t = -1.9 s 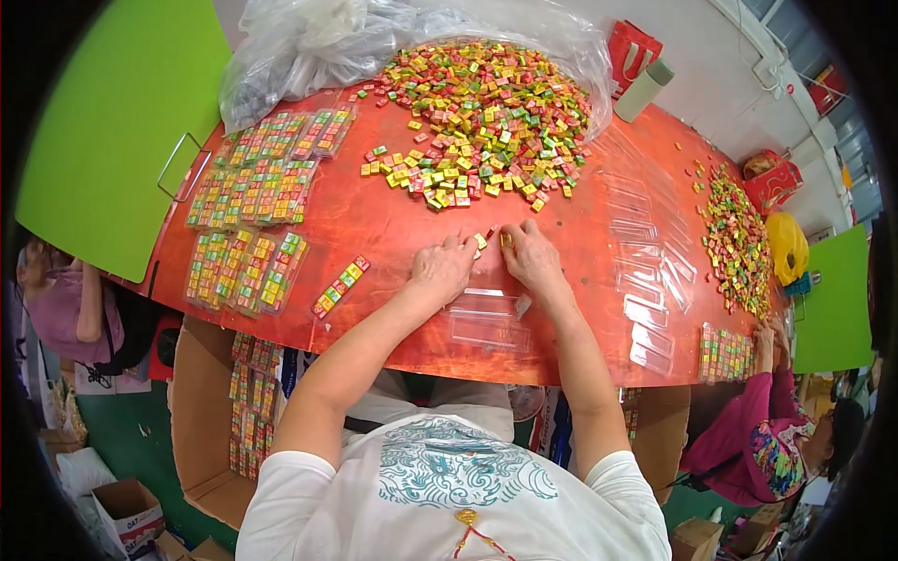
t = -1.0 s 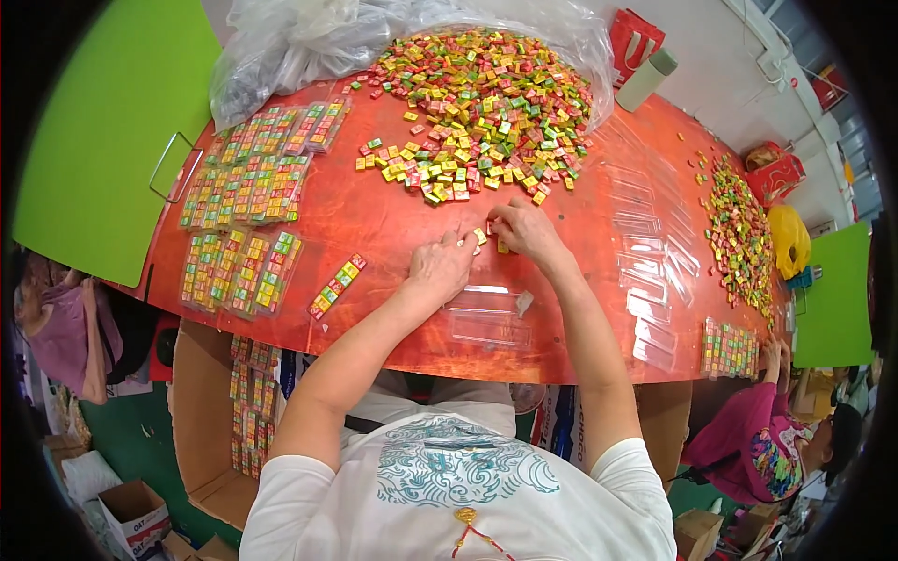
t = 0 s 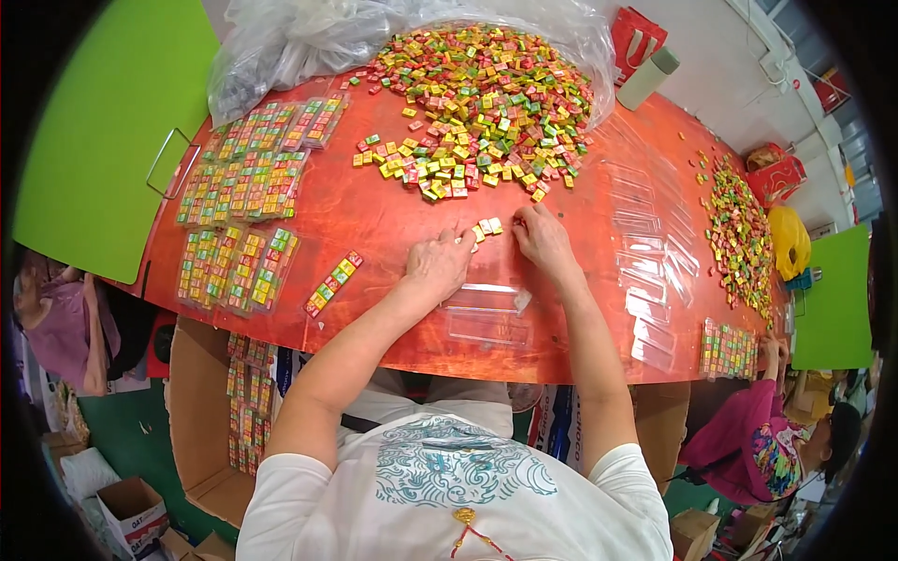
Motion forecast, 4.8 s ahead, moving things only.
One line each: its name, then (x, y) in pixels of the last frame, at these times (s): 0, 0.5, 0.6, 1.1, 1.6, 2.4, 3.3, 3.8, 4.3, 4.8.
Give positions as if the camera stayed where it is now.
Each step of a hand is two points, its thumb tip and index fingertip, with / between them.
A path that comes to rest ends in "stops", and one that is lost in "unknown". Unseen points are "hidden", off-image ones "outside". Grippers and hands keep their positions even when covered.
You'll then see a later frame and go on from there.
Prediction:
clear plastic candy tray: (484, 297) (484, 297) (484, 297) (484, 297) (487, 296) (487, 288) (444, 277) (352, 262) (328, 274) (324, 274)
clear plastic candy tray: (487, 327) (487, 327) (487, 327) (487, 327) (487, 327) (487, 327) (487, 327) (487, 327) (485, 300) (474, 254)
yellow wrapped candy: (477, 233) (477, 232) (479, 233) (488, 257) (491, 294) (480, 286) hidden hidden hidden hidden
left hand: (462, 253)/(462, 238) (472, 251)/(463, 227) (471, 253)/(463, 231) (475, 270)/(477, 249) (465, 299)/(472, 275) (466, 314)/(460, 260) (451, 286)/(457, 255) (355, 284)/(348, 248) (368, 279)/(349, 242) (458, 170)/(442, 140)
right hand: (516, 225)/(519, 219) (497, 230)/(493, 205) (494, 235)/(488, 211) (505, 264)/(504, 244) (505, 302)/(507, 276) (520, 293)/(522, 287) (543, 285)/(541, 278) (541, 292)/(539, 284) (484, 318)/(490, 284) (473, 273)/(484, 239)

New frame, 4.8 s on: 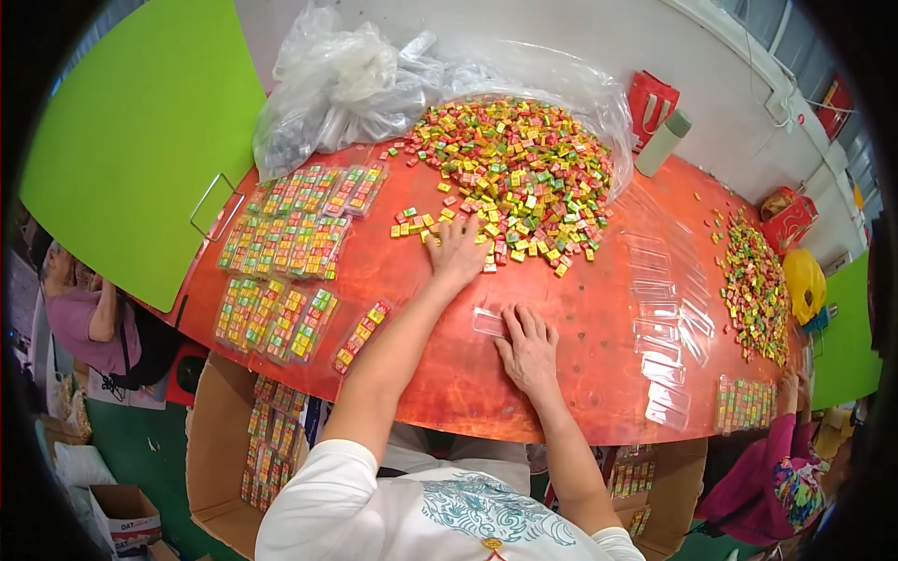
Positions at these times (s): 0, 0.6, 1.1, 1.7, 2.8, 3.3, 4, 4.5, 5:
clear plastic candy tray: (501, 324) (497, 352) (500, 362) (475, 388) stops
bunch of colorful wrapped candies: (460, 247) (504, 307) (510, 318) (507, 339) (482, 337) stops
left hand: (488, 244)/(475, 214) (536, 334)/(541, 303) (498, 334)/(510, 310) (450, 341)/(453, 307) (442, 349)/(443, 323) (449, 344)/(443, 321) (466, 335)/(460, 313) (467, 354)/(469, 338) (450, 339)/(450, 312)
right hand: (499, 341)/(510, 310) (488, 360)/(497, 336) (514, 337)/(515, 324) (498, 388)/(499, 374) (496, 335)/(502, 328) (486, 342)/(489, 324) (492, 356)/(497, 337) (504, 318)/(508, 315) (504, 319)/(500, 311)

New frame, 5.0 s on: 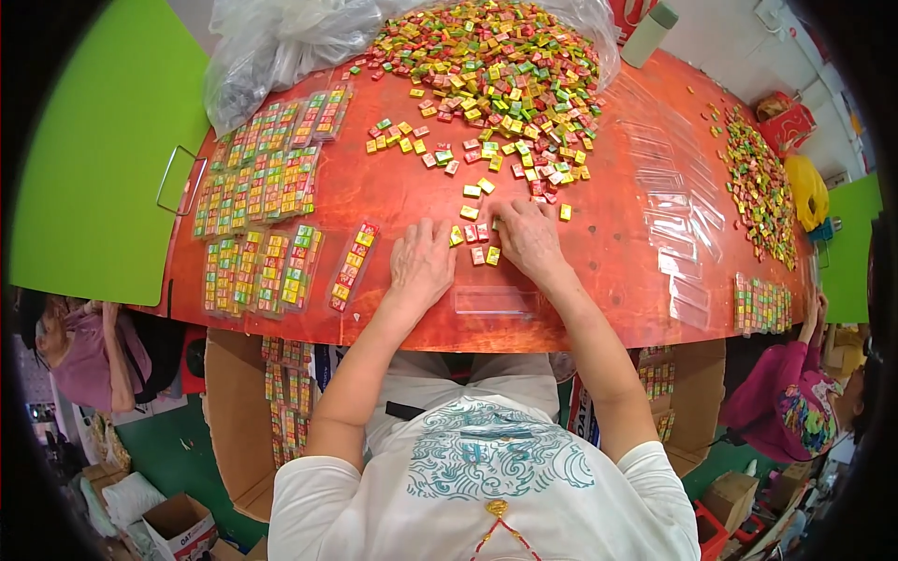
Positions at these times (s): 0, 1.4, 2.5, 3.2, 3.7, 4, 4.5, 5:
clear plastic candy tray: (495, 300) (495, 300) (495, 304) (501, 301) (504, 297) (497, 302) (484, 290) (355, 259)
bunch of colorful wrapped candies: (477, 244) (477, 240) (500, 303) (500, 301) (502, 297) (498, 302) (490, 290) (357, 255)
left hand: (449, 251)/(445, 221) (457, 246)/(457, 229) (485, 338)/(496, 290) (497, 315)/(504, 293) unknown
right hand: (504, 220)/(499, 212) (487, 234)/(485, 215) (532, 287)/(530, 276) (522, 290)/(531, 293) (528, 288)/(538, 290) (524, 301)/(524, 295) (532, 287)/(533, 278) (531, 287)/(529, 277)

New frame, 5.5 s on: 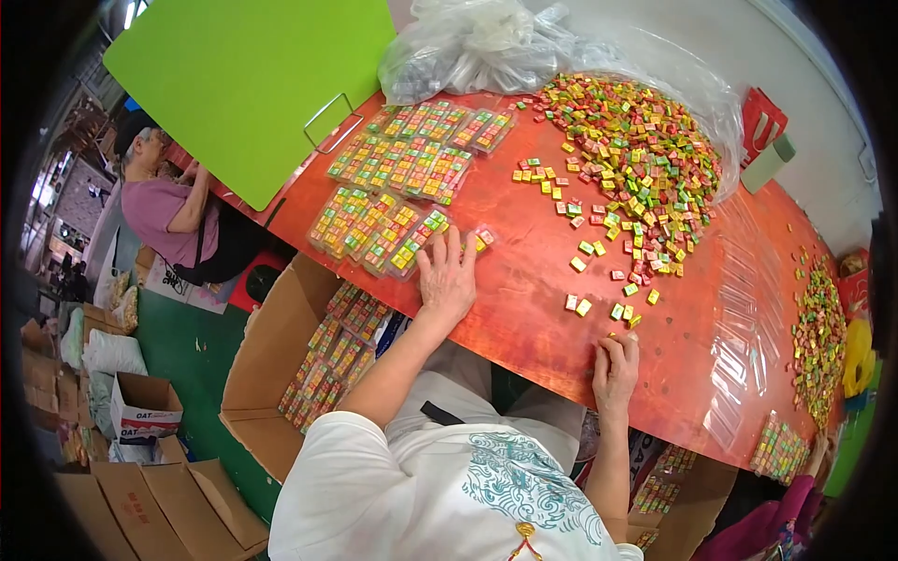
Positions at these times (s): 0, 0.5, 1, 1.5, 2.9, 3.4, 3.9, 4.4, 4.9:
left hand: (467, 267)/(470, 235) (530, 278)/(531, 233) (575, 270)/(579, 242) (570, 273)/(566, 254) (551, 304)/(565, 280) (526, 283)/(539, 259) (532, 286)/(544, 276) (521, 294)/(530, 271) (528, 319)/(526, 279)
right hand: (601, 349)/(604, 341) (599, 350)/(604, 339) (596, 327)/(605, 309) (590, 252)/(592, 244) (580, 322)/(584, 302) (580, 314)/(585, 290) (567, 316)/(571, 296) (546, 315)/(552, 296) (552, 294)/(548, 276)

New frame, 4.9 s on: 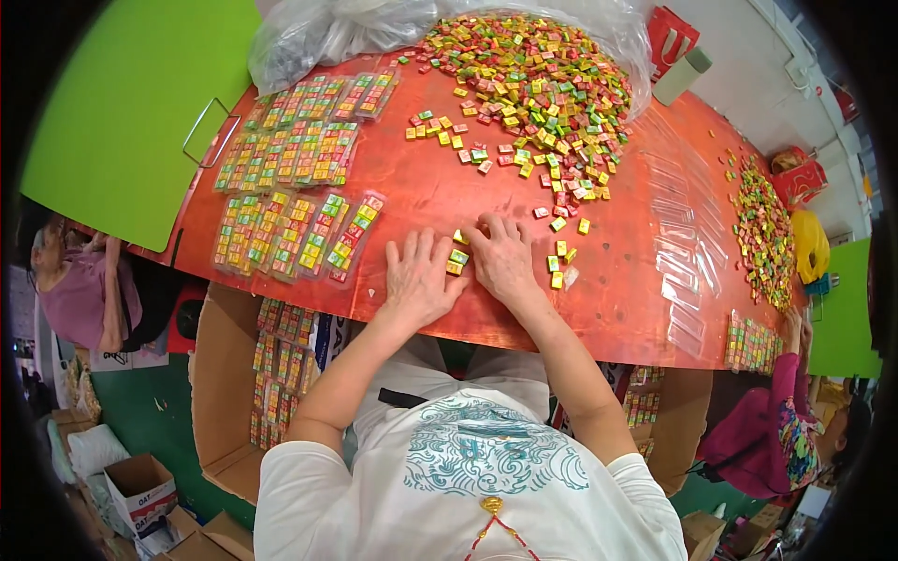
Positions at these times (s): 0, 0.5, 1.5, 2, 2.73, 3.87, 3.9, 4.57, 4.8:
red wrapped candy: (495, 250) (493, 249) (490, 248) (506, 249) (501, 246) (519, 243) stops
yellow wrapped candy: hidden (514, 260) hidden hidden (493, 241) (505, 241) stops
yellow wrapped candy: (460, 237) (469, 247) (466, 247) (473, 221) (471, 222) (485, 235) (483, 235) stops
green wrapped candy: (459, 257) (464, 258) (458, 255) (477, 232) (477, 228) hidden hidden hidden hidden
yellow wrapped candy: (455, 268) (460, 268) (453, 266) (481, 243) (492, 243) stops
left hand: (459, 279)/(445, 239) (468, 273)/(458, 226) (447, 274)/(461, 233) (477, 249)/(461, 218) (467, 243)/(457, 215) (483, 244)/(491, 212) (478, 240)/(485, 206) (462, 242)/(475, 206) (468, 243)/(479, 219)
right hand: (476, 248)/(468, 229) (520, 253)/(520, 235) (494, 255)/(495, 243) (509, 258)/(513, 245) (498, 255)/(506, 236) (543, 258)/(545, 235) (551, 260)/(554, 237) (549, 268)/(555, 251) (550, 259)/(555, 245)

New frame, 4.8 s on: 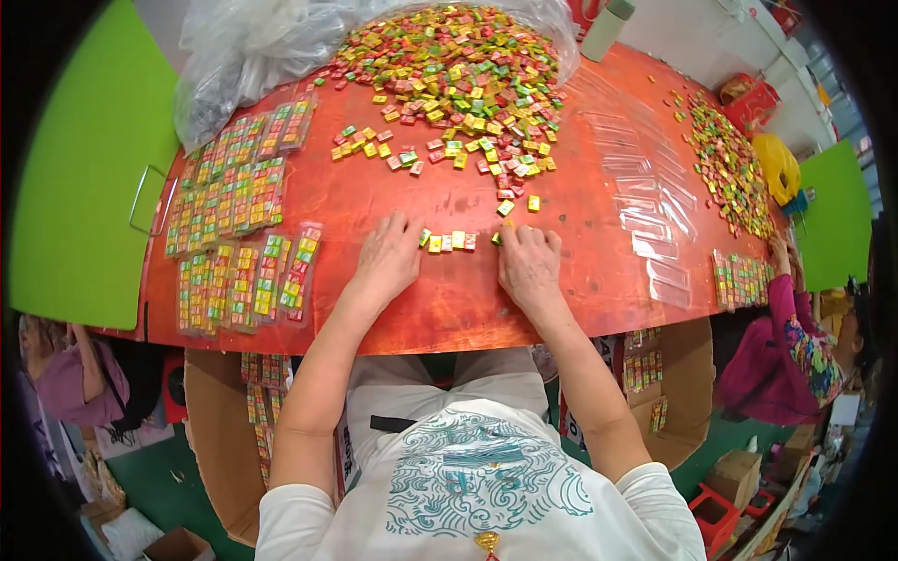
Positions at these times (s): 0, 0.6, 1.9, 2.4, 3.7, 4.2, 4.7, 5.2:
clear plastic candy tray: (666, 275) (666, 275) (453, 285) (458, 283) (468, 278) (458, 280) (456, 276) (450, 264)
clear plastic candy tray: (668, 293) (668, 293) (464, 314) stops
green and yellow wrapped candy: (497, 238) (486, 228) (486, 228) (465, 240) (488, 273) hidden hidden hidden
left hand: (416, 252)/(420, 225) (409, 260)/(410, 229) (424, 264)/(436, 236) (446, 261)/(446, 236) (459, 313)/(457, 266) (437, 292)/(428, 246) (451, 312)/(441, 261) (446, 291)/(432, 254)
right hand: (505, 247)/(506, 231) (617, 264)/(634, 245) (453, 289)/(452, 258) (479, 245)/(472, 235) (496, 278)/(488, 264) (491, 285)/(478, 268) (487, 282)/(478, 268) (477, 288)/(474, 264)

